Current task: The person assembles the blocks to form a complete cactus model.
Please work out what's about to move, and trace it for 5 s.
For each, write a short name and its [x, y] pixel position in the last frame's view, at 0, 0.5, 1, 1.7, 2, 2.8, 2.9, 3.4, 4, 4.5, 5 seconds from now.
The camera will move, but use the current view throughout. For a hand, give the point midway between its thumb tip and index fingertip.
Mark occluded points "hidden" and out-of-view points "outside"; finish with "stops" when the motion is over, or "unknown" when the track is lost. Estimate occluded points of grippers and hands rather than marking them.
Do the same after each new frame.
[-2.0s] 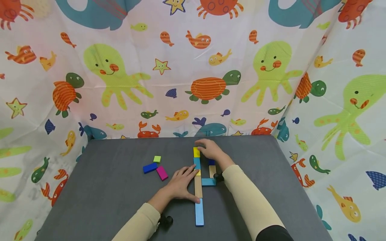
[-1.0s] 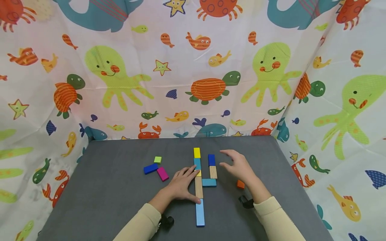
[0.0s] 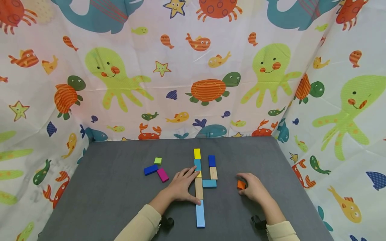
small orange cube: [241, 185] [240, 184] [228, 161] [206, 142] [201, 143] [196, 145] stops
right hand: [238, 183] [239, 184] [228, 162] [207, 142] [202, 142] [199, 145] [199, 145] [201, 141] [210, 164] [214, 173] [214, 173]

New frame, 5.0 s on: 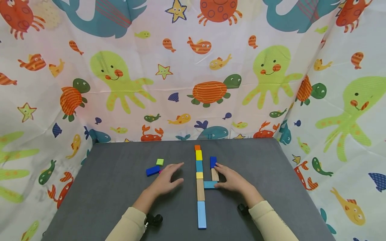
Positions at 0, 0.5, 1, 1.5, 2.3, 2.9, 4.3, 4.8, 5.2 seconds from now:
magenta rectangular block: [161, 172] [166, 179] [178, 175] [188, 171] stops
dark blue rectangular block: [153, 171] [153, 171] [153, 171] [153, 171] [153, 171] [154, 170] [166, 169] [180, 159] [184, 162]
left hand: [185, 172] [170, 176] [182, 174] [192, 169] [190, 166] [157, 167] [168, 168] [182, 158] [186, 161]

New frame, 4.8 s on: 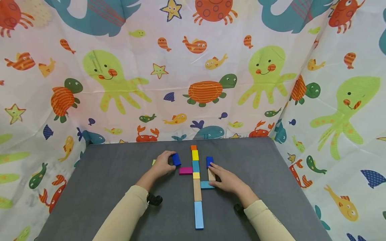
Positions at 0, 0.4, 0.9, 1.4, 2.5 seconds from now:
small lime green cube: [154, 162] [154, 162] [154, 162] [157, 163] [169, 155]
left hand: [178, 159] [182, 161] [181, 162] [166, 159] [171, 155]

